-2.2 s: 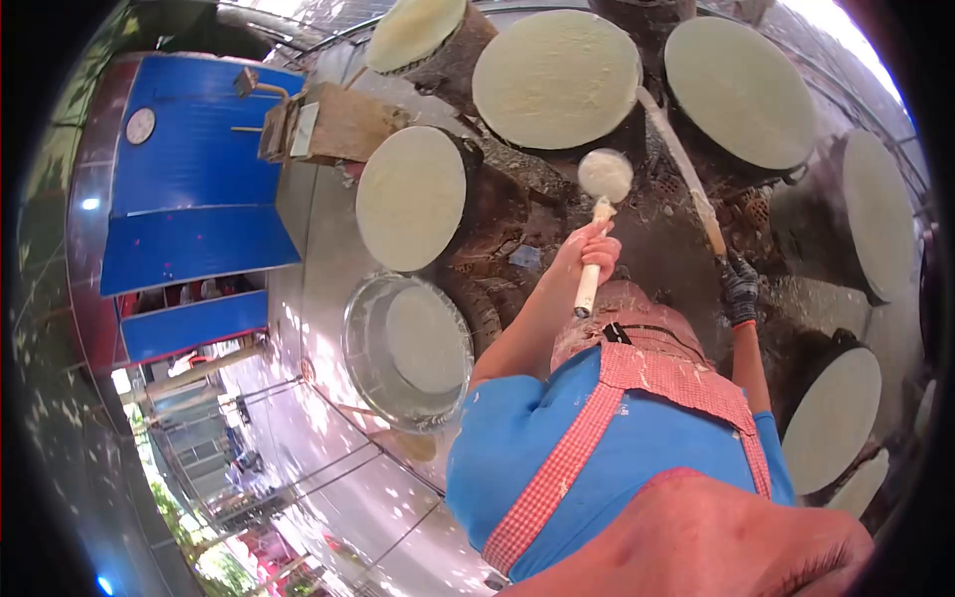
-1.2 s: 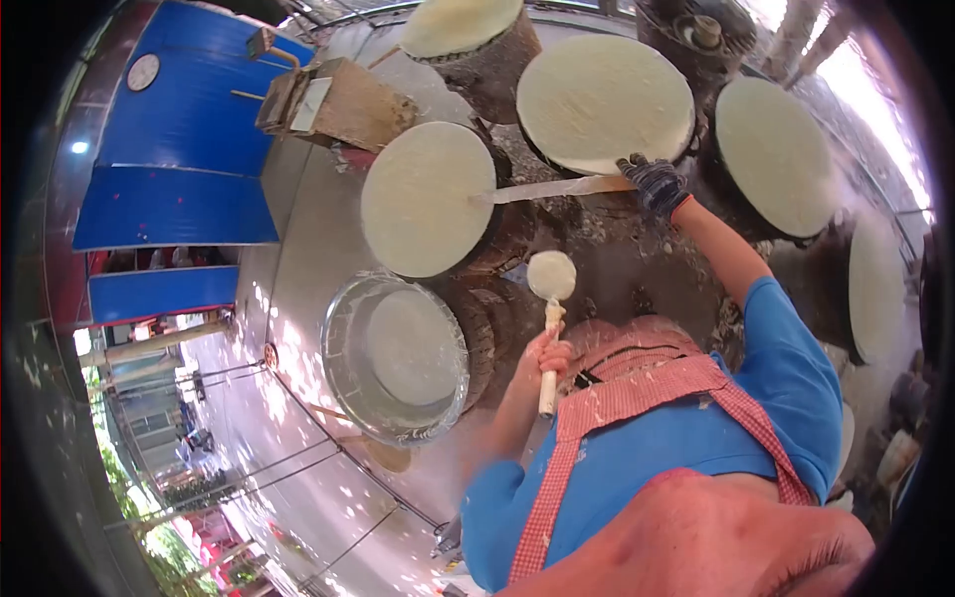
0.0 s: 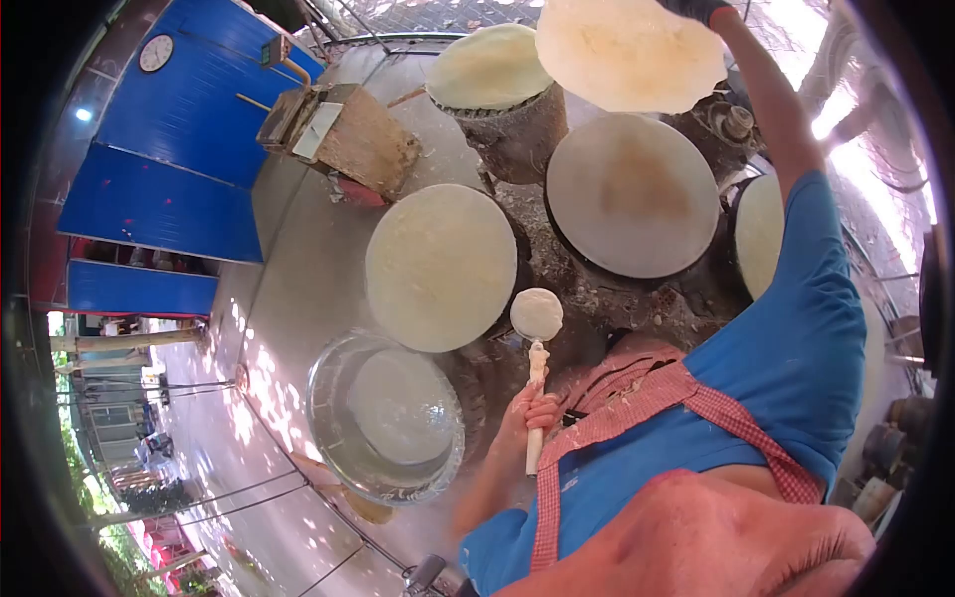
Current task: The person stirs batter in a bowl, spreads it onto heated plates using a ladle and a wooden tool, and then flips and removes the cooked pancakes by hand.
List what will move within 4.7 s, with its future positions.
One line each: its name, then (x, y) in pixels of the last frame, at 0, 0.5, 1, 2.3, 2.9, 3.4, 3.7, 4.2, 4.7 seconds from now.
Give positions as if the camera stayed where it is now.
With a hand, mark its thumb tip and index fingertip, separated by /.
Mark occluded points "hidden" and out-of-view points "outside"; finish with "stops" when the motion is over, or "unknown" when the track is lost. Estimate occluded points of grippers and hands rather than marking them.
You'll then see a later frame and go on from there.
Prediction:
metal ladle with pale handle: (537, 366) (519, 340) (497, 335) (424, 451) (270, 557) (357, 534) (372, 515) (524, 414) (647, 187)
long flat wooden spreader: (619, 84) (591, 51) (570, 29) (435, 405) (286, 442) (414, 446) (437, 440) (604, 382) (715, 217)
thin round cooked pancake: (630, 51) (493, 33) (493, 70) stops
left hand: (538, 377)/(542, 382) (522, 356)/(529, 339) (502, 356)/(509, 334) (430, 449)/(431, 452) (282, 559)/(279, 552) (359, 541)/(364, 541) (371, 518)/(376, 525) (518, 412)/(536, 407) (659, 208)/(649, 192)
right hand: outside outside (552, 65)/(556, 72) (467, 391)/(471, 381) (352, 430)/(343, 413) (475, 433)/(473, 421) (504, 441)/(506, 432) (667, 411)/(672, 400) (751, 298)/(753, 276)

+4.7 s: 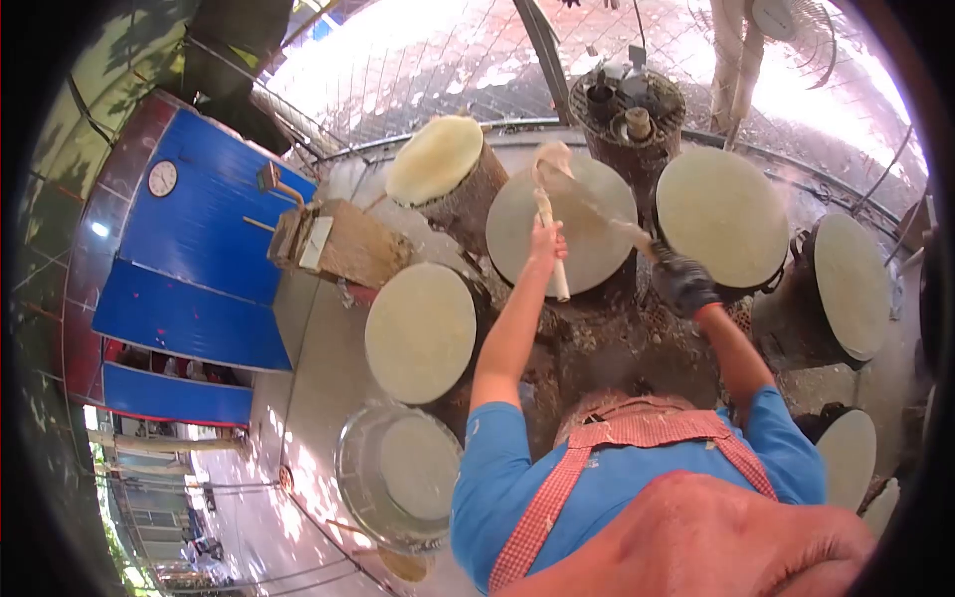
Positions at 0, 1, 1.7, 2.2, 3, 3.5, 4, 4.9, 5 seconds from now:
metal ladle with pale handle: (546, 212) (493, 316) (497, 319) (499, 323) (498, 364) (504, 387) (496, 410) (461, 449) (463, 450)
long flat wooden spreader: (603, 209) (576, 208) (568, 200) (571, 230) (545, 227) (557, 245) (596, 259) (543, 292) (583, 280)
left hand: (560, 224)/(551, 215) (499, 342)/(488, 312) (508, 347)/(492, 320) (512, 351)/(493, 325) (522, 386)/(494, 371) (529, 404)/(500, 392) (519, 426)/(499, 414) (465, 482)/(474, 452) (467, 482)/(474, 455)
right hand: (668, 263)/(662, 243) (598, 246)/(604, 238) (620, 226)/(618, 224) (635, 235)/(630, 234) (621, 218)/(609, 217) (630, 217)/(626, 219) (672, 216)/(672, 224) (597, 332)/(598, 326) (620, 329)/(624, 325)

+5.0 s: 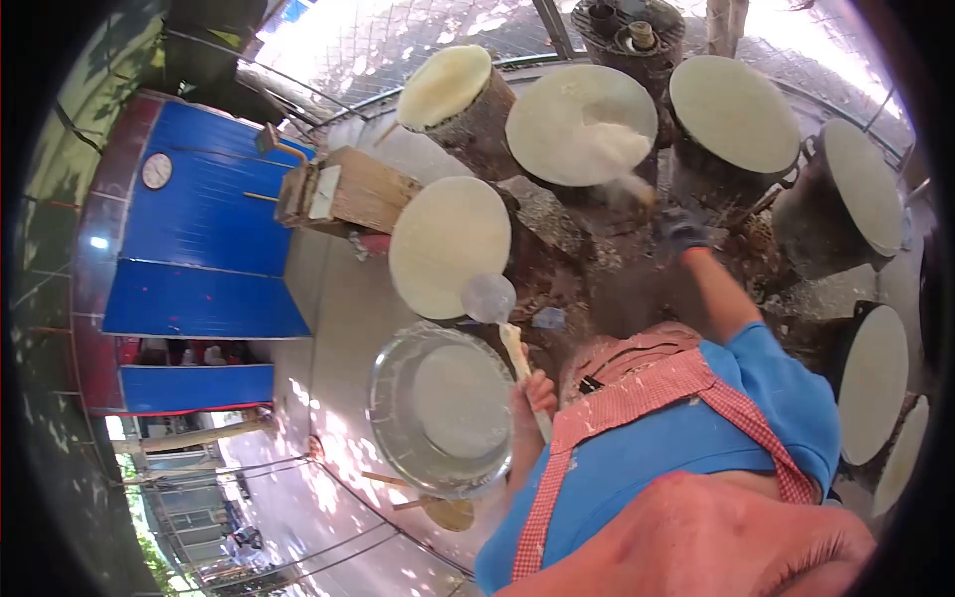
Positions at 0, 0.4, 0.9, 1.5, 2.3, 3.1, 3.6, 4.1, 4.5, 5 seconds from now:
metal ladle with pale handle: (515, 346) (538, 319) (584, 285) (555, 297) (543, 184) (609, 228) (754, 348) (804, 353) (709, 345) (494, 495)
long flat wooden spreader: (612, 170) (639, 154) (631, 88) (626, 99) (620, 115) (657, 188) (827, 440) (828, 416) (782, 278) (537, 389)
left hand: (523, 381)/(527, 352) (546, 351)/(550, 331) (588, 307)/(588, 314) (557, 316)/(554, 327) (542, 189)/(543, 195) (604, 230)/(596, 247) (743, 345)/(756, 360) (796, 351)/(805, 361) (705, 352)/(711, 351) (501, 500)/(499, 499)
right hand: (655, 216)/(658, 213) (673, 194)/(675, 192) (657, 117)/(661, 116) (649, 173)/(648, 164) (677, 148)/(670, 137) (707, 272)/(713, 255) (792, 473)/(795, 472) (787, 461)/(789, 460) (794, 355)/(794, 349) (584, 390)/(591, 381)

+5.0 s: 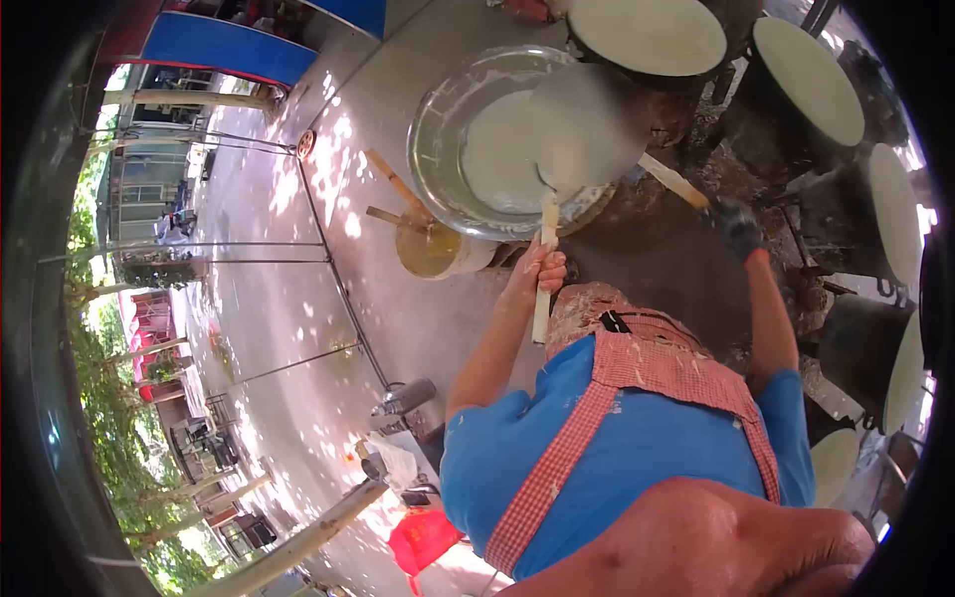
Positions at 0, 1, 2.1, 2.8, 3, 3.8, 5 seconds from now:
metal ladle with pale handle: (549, 231) (487, 146) (510, 124) (676, 546) (658, 581) (714, 539) (717, 510)
long flat wooden spreader: (661, 173) (553, 173) (595, 196) (588, 554) (602, 583) (643, 565) (625, 596)
left hand: (554, 243)/(547, 241) (492, 152)/(488, 160) (505, 123)/(508, 125) (669, 539)/(668, 543) (647, 575)/(655, 579) (709, 524)/(718, 540) (710, 491)/(723, 512)
right hand: (706, 210)/(710, 212) (587, 228)/(600, 223) (604, 283)/(614, 285) (526, 530)/(525, 531) (559, 558)/(559, 574) (618, 546)/(619, 545) (600, 578)/(606, 573)

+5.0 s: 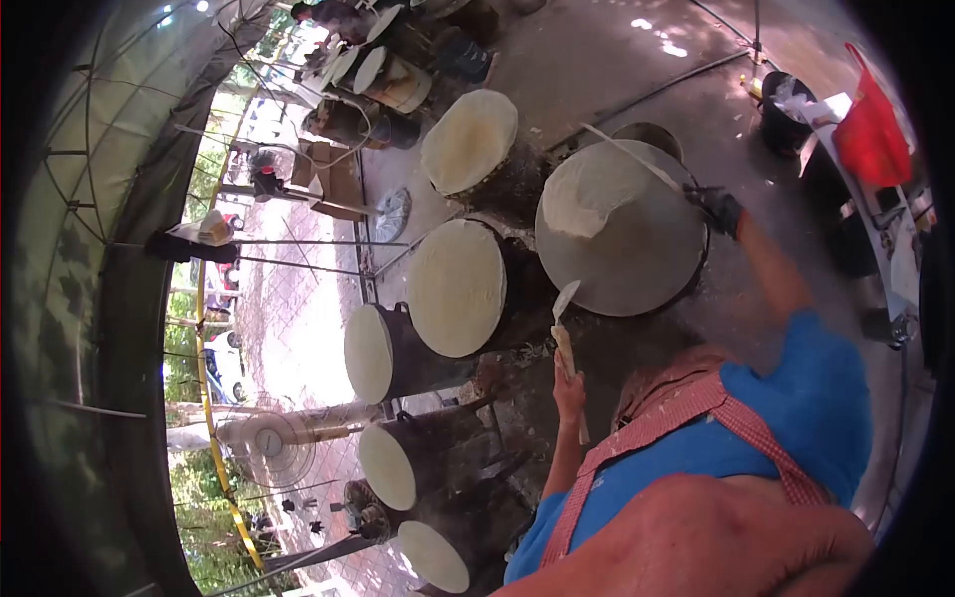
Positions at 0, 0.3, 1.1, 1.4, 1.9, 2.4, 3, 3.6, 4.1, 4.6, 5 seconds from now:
metal ladle with pale handle: (564, 346) (560, 363) (577, 423) (578, 435) (578, 443) (544, 456) (535, 473) (561, 461) (592, 429) (593, 431) (564, 443)
long flat wooden spreader: (639, 158) (632, 213) (622, 251) (583, 242) (599, 262) (670, 310) (637, 307) (683, 247) (666, 281) (647, 242) (647, 265)
left hand: (577, 373)/(556, 348) (580, 388)/(556, 368) (599, 433)/(582, 424) (600, 447)/(584, 437) (600, 456)/(587, 448) (551, 464)/(550, 474) (543, 504)/(549, 478) (563, 484)/(573, 470) (591, 454)/(586, 464) (594, 448)/(599, 436) (563, 457)/(564, 463)
right hand: (687, 194)/(680, 196) (674, 197)/(666, 198) (677, 209)/(668, 211) (644, 187)/(637, 188) (653, 193)/(646, 193) (711, 369)/(705, 356) (683, 353)/(683, 338) (709, 300)/(711, 280) (719, 311)/(720, 292) (679, 255)/(683, 242) (691, 303)/(685, 301)

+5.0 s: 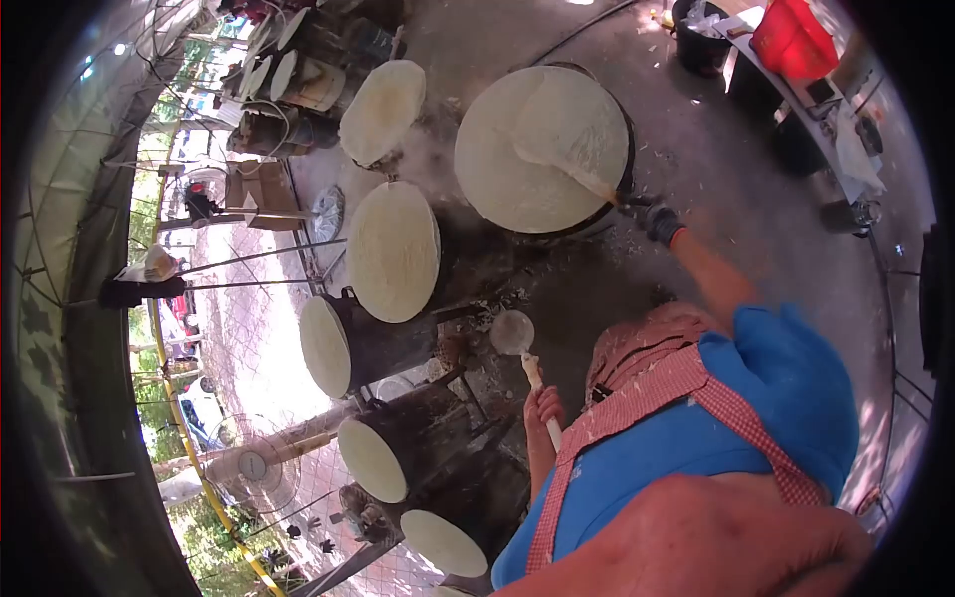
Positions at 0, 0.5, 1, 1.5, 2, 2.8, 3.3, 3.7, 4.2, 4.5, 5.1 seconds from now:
metal ladle with pale handle: (533, 373) (511, 330) (532, 228) (503, 337) (490, 401) (439, 407) (381, 235) (386, 227) (382, 233) (361, 270) (389, 371)
long flat wooden spreader: (573, 172) (579, 148) (598, 183) (507, 246) (498, 237) (454, 271) (416, 198) (405, 205) (410, 210) (369, 224) (414, 217)
left hand: (535, 389)/(538, 395) (518, 345)/(518, 356) (542, 222)/(540, 227) (507, 347)/(510, 336) (494, 400)/(496, 407) (442, 405)/(444, 418) (382, 227)/(383, 237) (392, 219)/(392, 226) (388, 226)/(388, 234) (362, 271)/(366, 279) (392, 375)/(391, 374)
right hand: (629, 199)/(623, 200) (636, 154)/(631, 145) (663, 223)/(654, 206) (607, 285)/(597, 257) (569, 254)/(567, 235) (529, 281)/(526, 267) (467, 224)/(461, 213) (457, 225)/(454, 214) (454, 234)/(451, 230) (419, 248)/(417, 240) (455, 239)/(455, 228)

